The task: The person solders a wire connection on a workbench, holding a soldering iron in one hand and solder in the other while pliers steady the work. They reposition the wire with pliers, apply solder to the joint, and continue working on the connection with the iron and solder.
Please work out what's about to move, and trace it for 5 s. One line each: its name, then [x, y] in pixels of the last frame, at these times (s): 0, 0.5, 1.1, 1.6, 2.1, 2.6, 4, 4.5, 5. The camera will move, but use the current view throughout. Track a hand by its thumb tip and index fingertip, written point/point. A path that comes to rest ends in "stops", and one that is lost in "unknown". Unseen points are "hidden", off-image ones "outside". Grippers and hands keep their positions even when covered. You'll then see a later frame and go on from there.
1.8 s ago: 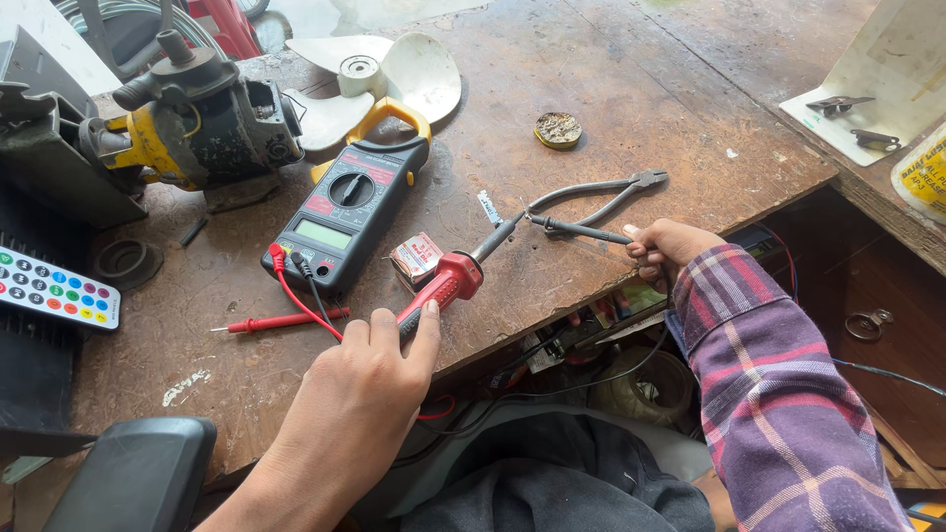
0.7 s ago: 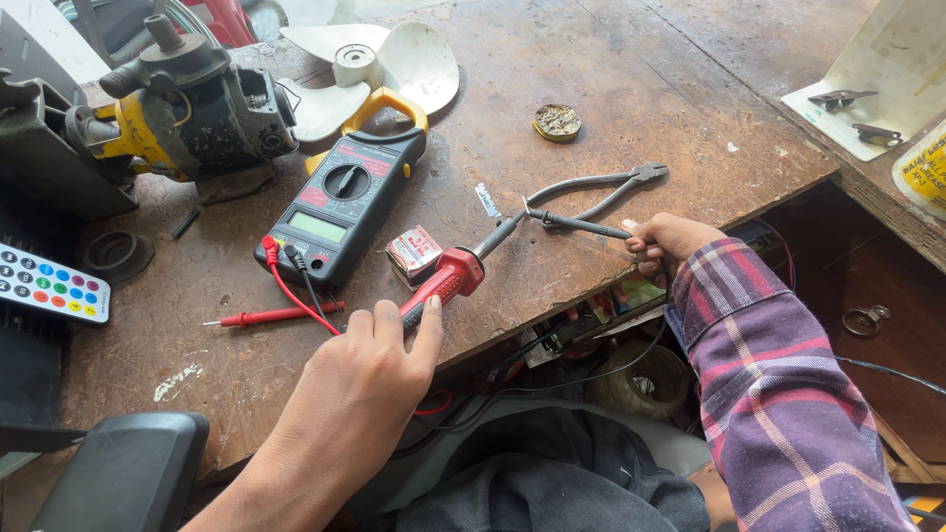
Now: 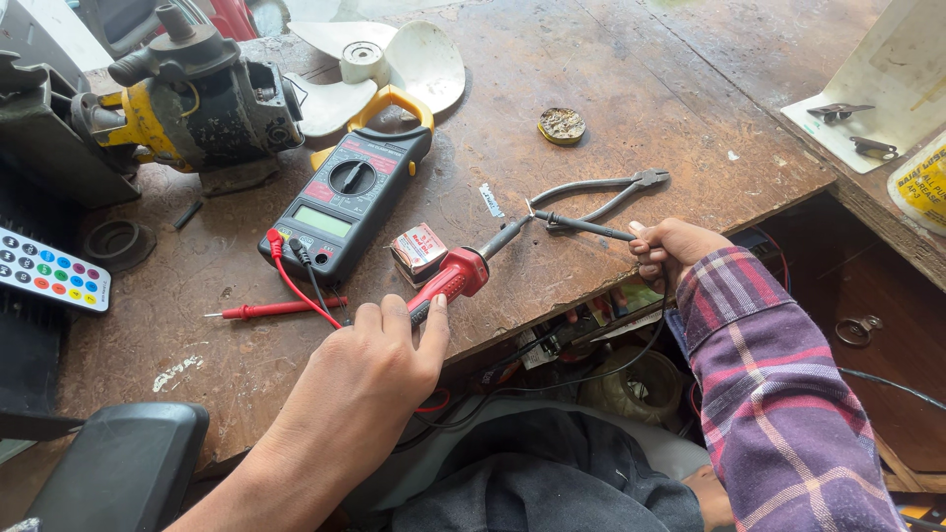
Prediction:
black multimeter test probe: [590, 228] [591, 227] [587, 224] [600, 210] [595, 212] [590, 219] [590, 227] stops
left hand: [388, 372]/[431, 292] [380, 374]/[428, 291] [372, 382]/[408, 281] [369, 372]/[389, 284] [376, 365]/[391, 288] [374, 358]/[387, 287] [387, 362]/[401, 291] stops

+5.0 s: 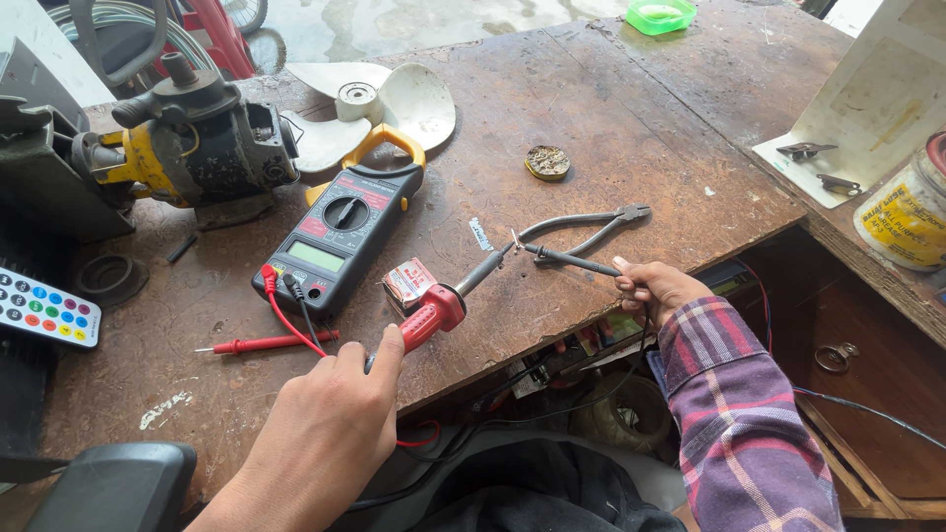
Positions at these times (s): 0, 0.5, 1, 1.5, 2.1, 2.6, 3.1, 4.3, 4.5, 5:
red-handled soldering iron: [439, 309] [441, 302] [441, 291] [436, 285] [443, 282] [451, 295] [450, 295] [452, 301] stops
black multimeter test probe: [576, 262] [595, 241] [600, 229] [611, 206] [586, 224] [569, 272] [558, 280] stops
metal cutting pliers: [602, 226] [602, 226] [602, 226] [590, 216] stops
left hand: [379, 396]/[395, 324] [380, 393]/[392, 320] [401, 369]/[395, 313] [396, 362]/[388, 308] [396, 369]/[398, 304] [396, 395]/[403, 314] [399, 398]/[400, 315] [401, 402]/[403, 322] stops
right hand: [617, 262]/[632, 280] [626, 262]/[619, 285] [631, 242]/[621, 267] [628, 232]/[608, 250] [606, 239]/[593, 261] [601, 284]/[588, 276] stops

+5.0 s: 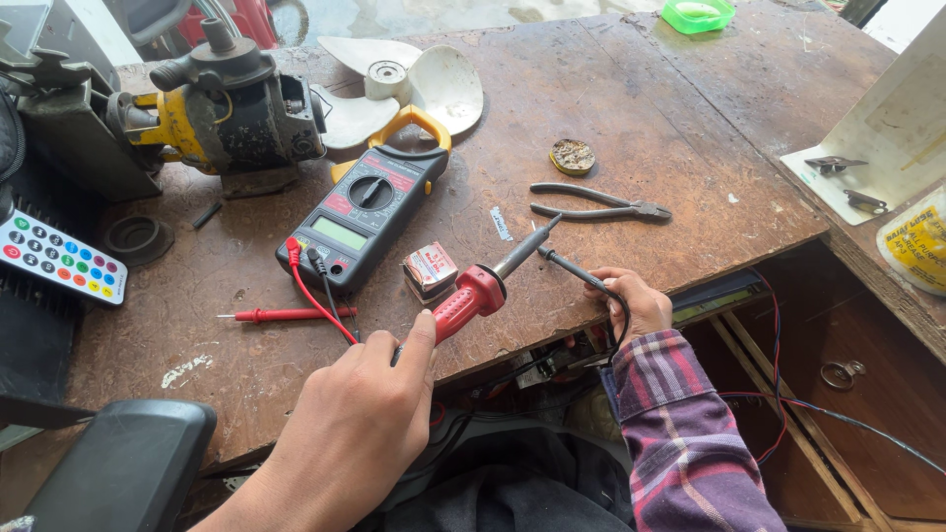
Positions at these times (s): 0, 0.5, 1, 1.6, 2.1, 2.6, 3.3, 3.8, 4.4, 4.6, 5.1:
red-handled soldering iron: [479, 291] [477, 291] [475, 290] [476, 290] [476, 291] [478, 293] [485, 299] [484, 299] [510, 269] [545, 200] [605, 212]
black multimeter test probe: [576, 270] [576, 271] [577, 271] [577, 267] [568, 275] [574, 272] [581, 278] [640, 251] [625, 258] [645, 257] [621, 260]
left hand: [422, 382]/[428, 307] [420, 383]/[426, 308] [420, 383]/[427, 304] [422, 383]/[425, 305] [424, 383]/[428, 306] [424, 384]/[430, 309] [429, 385]/[435, 314] [428, 386]/[434, 310] [471, 336]/[447, 301] [542, 285]/[525, 298] [639, 283]/[634, 286]
right hand: [616, 280]/[599, 274] [616, 281]/[598, 274] [619, 280]/[601, 274] [614, 278]/[597, 271] [602, 281]/[596, 294] [606, 284]/[599, 283] [612, 293]/[608, 285] [642, 291]/[640, 291] [640, 300]/[640, 301] [641, 301]/[646, 309] [626, 328]/[622, 326]

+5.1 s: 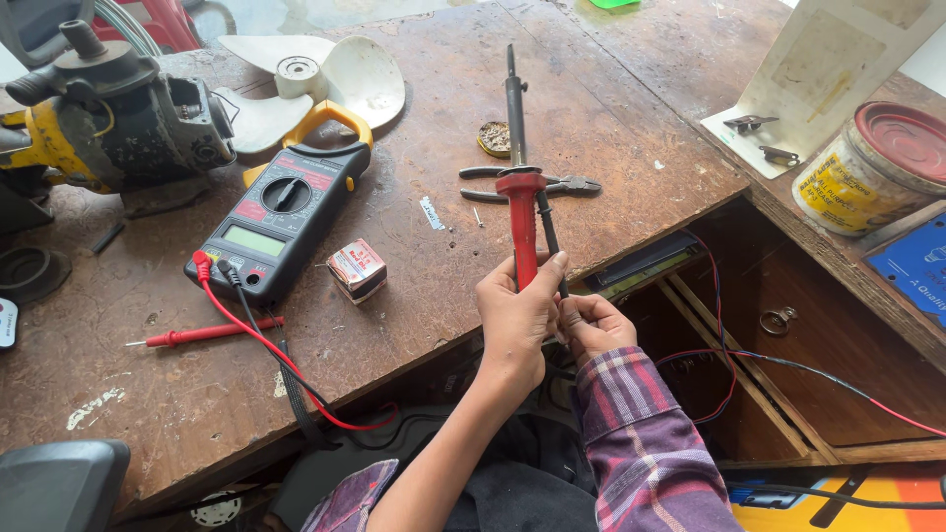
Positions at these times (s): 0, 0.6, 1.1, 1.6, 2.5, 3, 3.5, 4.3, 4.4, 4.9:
red-handled soldering iron: [520, 189] [487, 200] [492, 206] [502, 216] [483, 217] [455, 183] [415, 231] [416, 255] stops
black multimeter test probe: [550, 236] [534, 246] [539, 244] [550, 258] [529, 256] [533, 265] [530, 266] [522, 267] stops
left hand: [561, 256]/[558, 260] [548, 263]/[537, 267] [558, 267]/[546, 272] [560, 281]/[553, 284] [536, 278]/[531, 280] [454, 240]/[437, 227] [383, 283]/[374, 252] [371, 298]/[370, 270] [372, 296]/[361, 278] [365, 297]/[362, 270]
right hand: [568, 303]/[564, 301] [565, 304]/[565, 296] [566, 310]/[565, 307] [563, 319]/[563, 322] [540, 324]/[536, 300] [553, 308]/[552, 296] [559, 301]/[558, 290] [551, 304]/[548, 290] stops

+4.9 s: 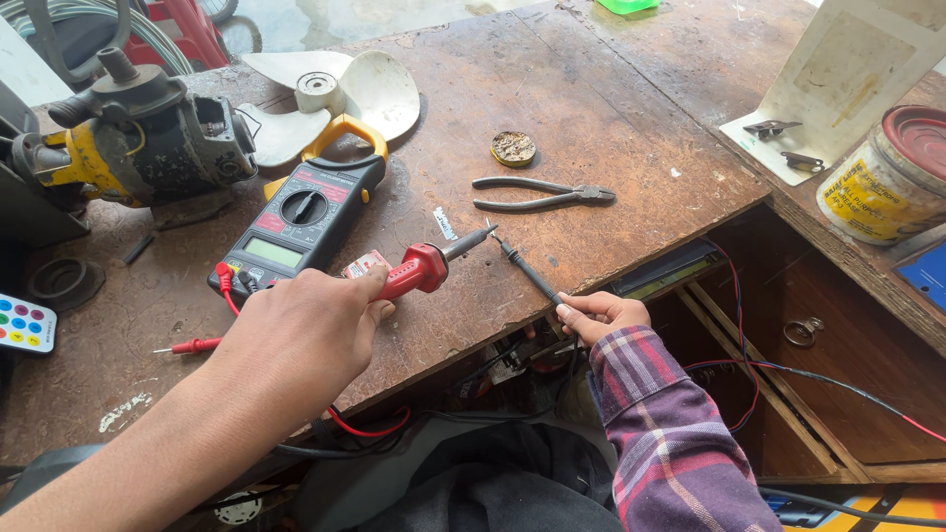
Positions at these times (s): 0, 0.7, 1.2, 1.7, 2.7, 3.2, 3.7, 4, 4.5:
red-handled soldering iron: [421, 269] [420, 271] [418, 271] [418, 263] [534, 221] [539, 218] [539, 230] [547, 226] [564, 235]
black multimeter test probe: [534, 275] [534, 276] [533, 274] [532, 273] [565, 244] [540, 235] [520, 243] [520, 244] [542, 239]
left hand: [376, 311]/[374, 283] [385, 309]/[365, 300] [380, 310]/[358, 309] [373, 302]/[373, 272] [529, 270]/[521, 276] [530, 284]/[525, 275] [530, 293]/[523, 279] [527, 298]/[523, 279] [538, 300]/[531, 287]
right hand: [563, 312]/[561, 300] [562, 311]/[561, 298] [561, 310]/[561, 298] [561, 310]/[560, 297] [533, 291]/[539, 276] [535, 288]/[532, 267] [533, 282]/[527, 270] [536, 280]/[528, 269] [545, 287]/[537, 277]

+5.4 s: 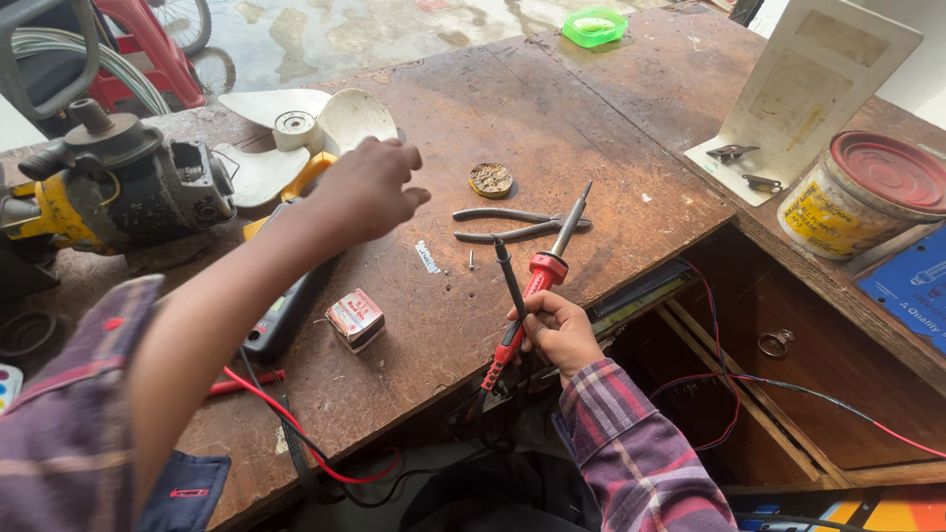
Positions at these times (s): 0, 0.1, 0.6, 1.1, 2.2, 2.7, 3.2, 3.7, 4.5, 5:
metal cutting pliers: [537, 225] [537, 225] [537, 220] [497, 213] [418, 232] [443, 250] [429, 254] [467, 253] stops
small metal pin: [471, 259] [471, 259] [471, 259] [471, 259] [471, 259] [471, 259] [471, 259] [494, 263] hidden hidden
left hand: [430, 196]/[414, 173] [466, 218]/[445, 189] [510, 247]/[503, 221] [459, 229]/[444, 211] [366, 247]/[374, 215] [388, 264]/[394, 237] [376, 270]/[383, 243] [418, 276]/[418, 243] [440, 284]/[409, 250] [431, 292]/[406, 266]

